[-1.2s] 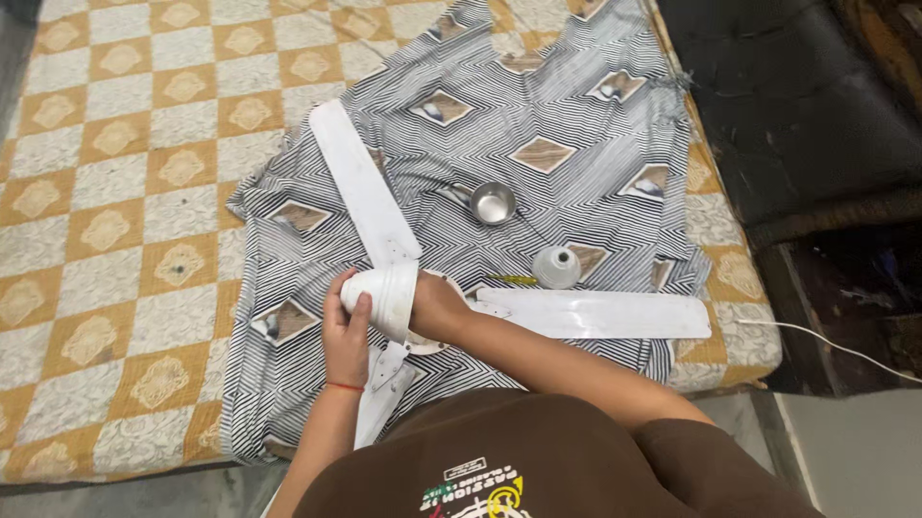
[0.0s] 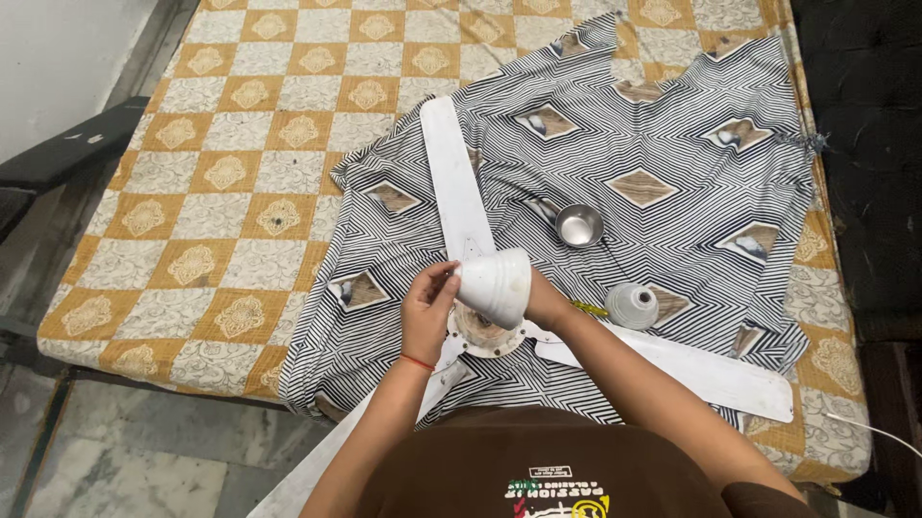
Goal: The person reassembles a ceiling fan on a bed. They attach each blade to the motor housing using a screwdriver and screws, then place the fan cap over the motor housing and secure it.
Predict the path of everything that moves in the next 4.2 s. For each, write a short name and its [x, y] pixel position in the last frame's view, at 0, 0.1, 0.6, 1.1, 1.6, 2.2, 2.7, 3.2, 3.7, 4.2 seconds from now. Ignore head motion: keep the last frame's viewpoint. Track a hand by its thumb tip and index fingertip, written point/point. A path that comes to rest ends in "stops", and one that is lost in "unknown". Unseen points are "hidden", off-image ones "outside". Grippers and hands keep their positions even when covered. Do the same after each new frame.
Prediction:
white cone-shaped fan cap: [494, 285] [483, 278] [464, 274] [448, 288] [456, 279] [503, 271] [518, 274] [522, 278] [519, 279] [531, 281]
left hand: [454, 278]/[454, 265] [440, 274]/[445, 264] [424, 261]/[431, 262] [432, 269]/[444, 264] [417, 256]/[429, 260] [460, 267]/[459, 253] [479, 267]/[478, 258] [481, 280]/[477, 273] [484, 280]/[481, 268] [501, 289]/[501, 269]
right hand: [487, 289]/[480, 276] [483, 283]/[478, 267] [467, 290]/[462, 270] [458, 282]/[455, 273] [463, 272]/[460, 261] [482, 279]/[480, 262] [491, 285]/[488, 263] [494, 288]/[487, 267] [500, 294]/[489, 276] [507, 287]/[490, 274]

